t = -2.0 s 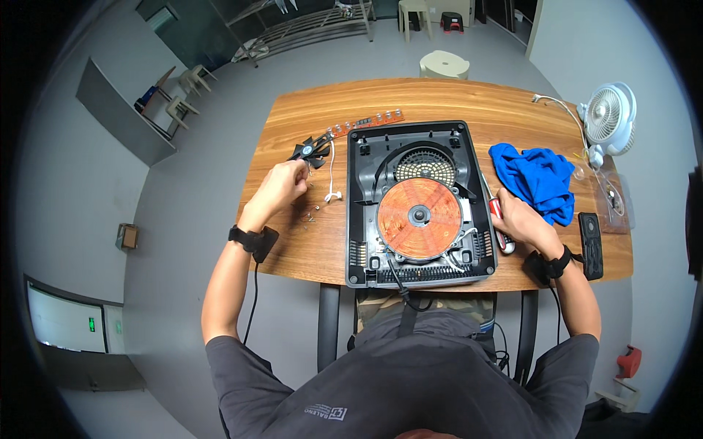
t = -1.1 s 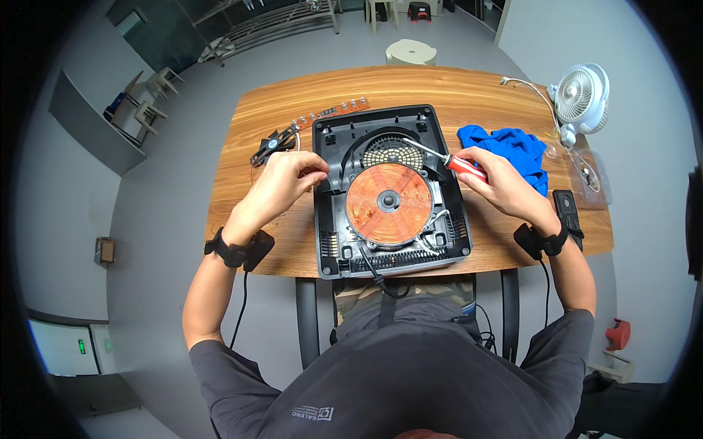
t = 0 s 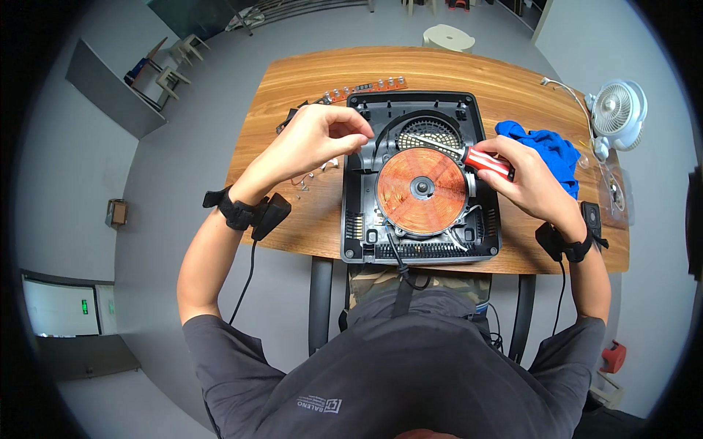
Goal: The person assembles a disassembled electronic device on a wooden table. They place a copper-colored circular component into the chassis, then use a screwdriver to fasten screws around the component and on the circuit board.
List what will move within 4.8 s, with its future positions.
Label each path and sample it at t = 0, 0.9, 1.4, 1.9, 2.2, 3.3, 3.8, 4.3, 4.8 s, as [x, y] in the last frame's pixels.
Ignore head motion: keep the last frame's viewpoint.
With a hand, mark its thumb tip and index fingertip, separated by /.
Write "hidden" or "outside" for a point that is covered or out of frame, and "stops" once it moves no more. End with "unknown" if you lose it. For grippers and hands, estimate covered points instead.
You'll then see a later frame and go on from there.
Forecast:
red and white screwdriver: [469, 157] [454, 161] [449, 163] [448, 164] [449, 168] [447, 164] [447, 172] [449, 172] [456, 173]
small metal screw: [371, 138] [387, 145] [384, 147] [384, 147] [385, 152] hidden hidden hidden hidden
left hand: [363, 140]/[365, 140] [380, 150]/[381, 148] [380, 148]/[380, 146] [378, 146]/[381, 144] [376, 151]/[379, 148] [309, 152]/[308, 149] [295, 169]/[297, 163] [297, 147]/[302, 139] [306, 149]/[306, 144]
right hand: [484, 174]/[479, 151] [470, 179]/[465, 154] [466, 182]/[460, 158] [465, 184]/[458, 158] [467, 186]/[459, 157] [469, 183]/[460, 160] [469, 189]/[459, 168] [470, 189]/[461, 170] [475, 189]/[467, 172]

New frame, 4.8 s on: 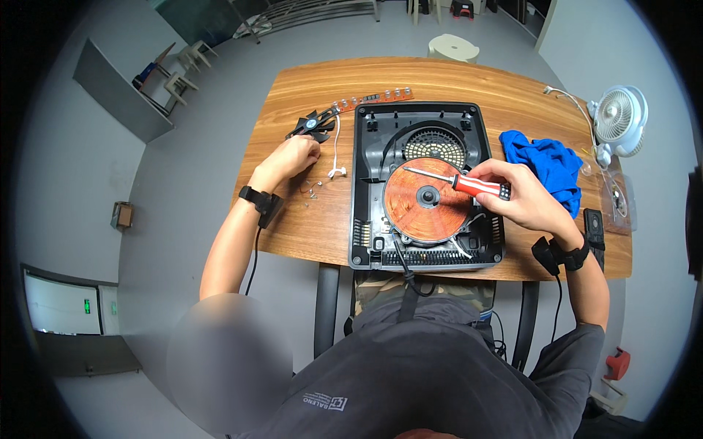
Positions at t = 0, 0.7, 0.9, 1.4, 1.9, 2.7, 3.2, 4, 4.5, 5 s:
red and white screwdriver: [460, 182] [455, 179] [458, 179] [468, 178] [481, 158] [521, 154] [519, 153] [507, 142] [485, 136] [482, 149]
small metal screw: hidden [390, 162] [396, 160] [403, 162] [413, 170] [472, 161] [474, 162] [472, 166] hidden hidden
left hand: [314, 158]/[314, 153] [387, 161]/[386, 164] [389, 158]/[392, 157] [398, 163]/[400, 159] [410, 177]/[417, 159] [406, 232]/[434, 179] stops
right hand: [479, 197]/[471, 181] [476, 196]/[467, 175] [478, 198]/[469, 173] [486, 190]/[476, 169] [508, 159]/[500, 142] [535, 157]/[540, 142] [532, 157]/[536, 139] [510, 151]/[515, 129] [470, 137]/[487, 120] [466, 122]/[482, 114]

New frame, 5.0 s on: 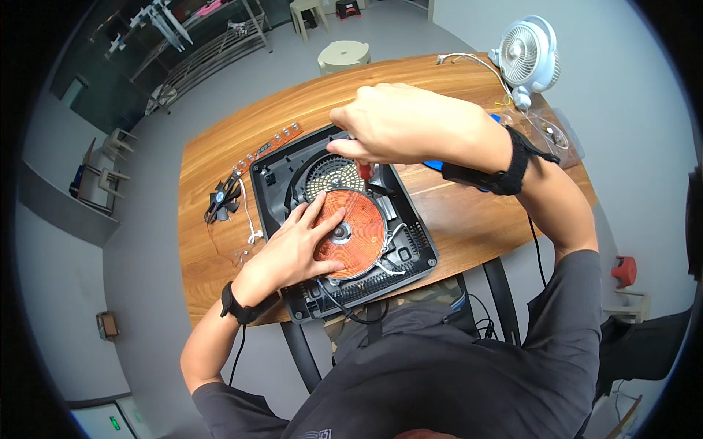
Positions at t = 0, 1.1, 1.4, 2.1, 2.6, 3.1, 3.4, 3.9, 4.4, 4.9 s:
right hand: [335, 151]/[355, 131] [337, 168]/[343, 139] [349, 161]/[345, 136] [360, 165]/[345, 139] [356, 161]/[355, 137] [346, 161]/[375, 135] [368, 170]/[358, 136] [362, 170]/[362, 142] [359, 175]/[359, 145] [348, 178]/[362, 143]

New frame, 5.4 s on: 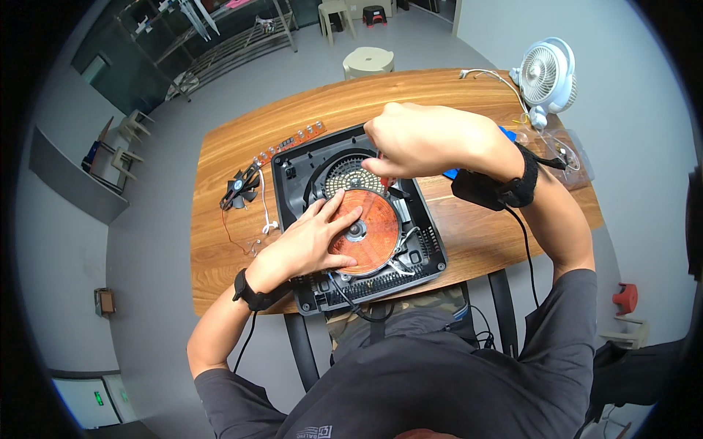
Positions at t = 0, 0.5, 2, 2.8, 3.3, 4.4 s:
red and white screwdriver: [386, 176] [385, 167] [380, 163] [381, 162] [381, 157] [353, 188]
small metal screw: hidden hidden hidden [259, 243] hidden [305, 223]
left hand: [350, 264]/[360, 209] [352, 264]/[359, 209] [244, 237]/[246, 231] [253, 251]/[253, 243] [253, 225]/[250, 221] [298, 229]/[302, 220]
right hand: [369, 169]/[391, 148] [388, 174]/[393, 153] [382, 170]/[384, 148] [382, 170]/[386, 147] [379, 171]/[386, 141] [372, 187]/[367, 163]

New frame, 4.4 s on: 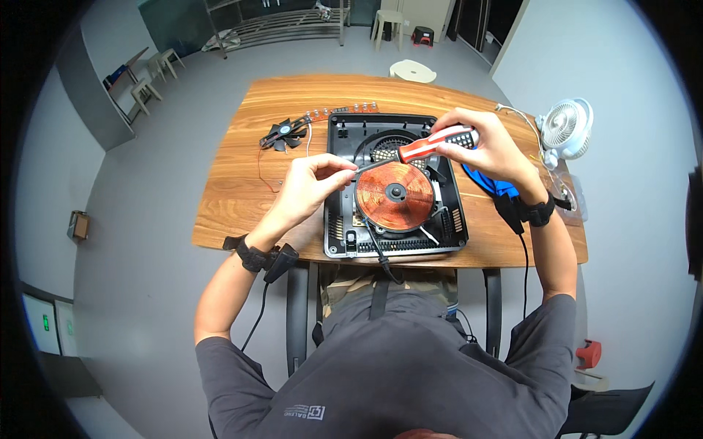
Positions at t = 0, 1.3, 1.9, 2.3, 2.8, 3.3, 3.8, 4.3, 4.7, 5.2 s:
red and white screwdriver: [421, 148] [434, 178] [420, 191] [408, 197] [375, 214] [377, 212] [381, 212] [379, 212] [384, 213] [378, 213]
small metal screw: [357, 171] [383, 211] [380, 222] [378, 226] hidden hidden hidden hidden hidden hidden
left hand: [350, 174]/[354, 169] [355, 223]/[376, 190] [358, 217]/[380, 200] [357, 217]/[381, 200] [356, 220]/[375, 205] [359, 219]/[373, 206] [354, 220]/[375, 204] [360, 217]/[367, 205] [354, 217]/[371, 203] [351, 215]/[370, 198]
right hand: [438, 151]/[436, 133] [447, 179]/[445, 158] [428, 200]/[424, 175] [415, 209]/[409, 183] [381, 217]/[386, 191] [376, 208]/[393, 183] [382, 210]/[383, 187] [383, 209]/[387, 186] [385, 208]/[390, 184] [377, 212]/[390, 189]

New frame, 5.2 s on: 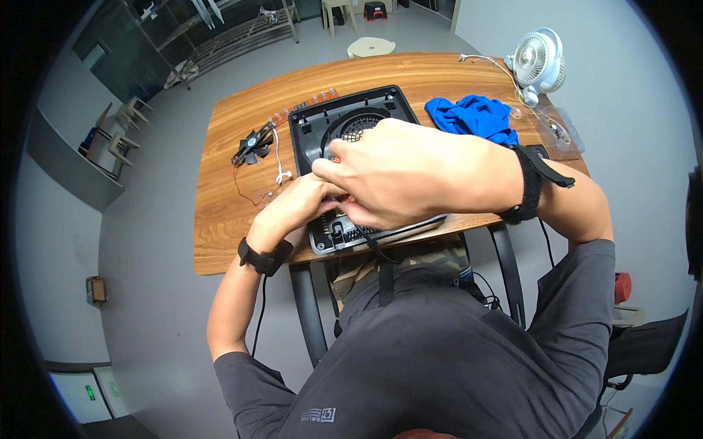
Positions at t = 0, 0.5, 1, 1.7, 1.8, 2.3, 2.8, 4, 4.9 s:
red and white screwdriver: [347, 200] hidden hidden [350, 199] [354, 203] [361, 203] hidden hidden hidden
right hand: [345, 199]/[353, 172] [353, 199]/[350, 175] [351, 204]/[353, 182] [363, 196]/[351, 177] [362, 197]/[352, 180] [369, 200]/[358, 180] [363, 199]/[362, 182] [362, 209]/[356, 193] [353, 218]/[366, 203]

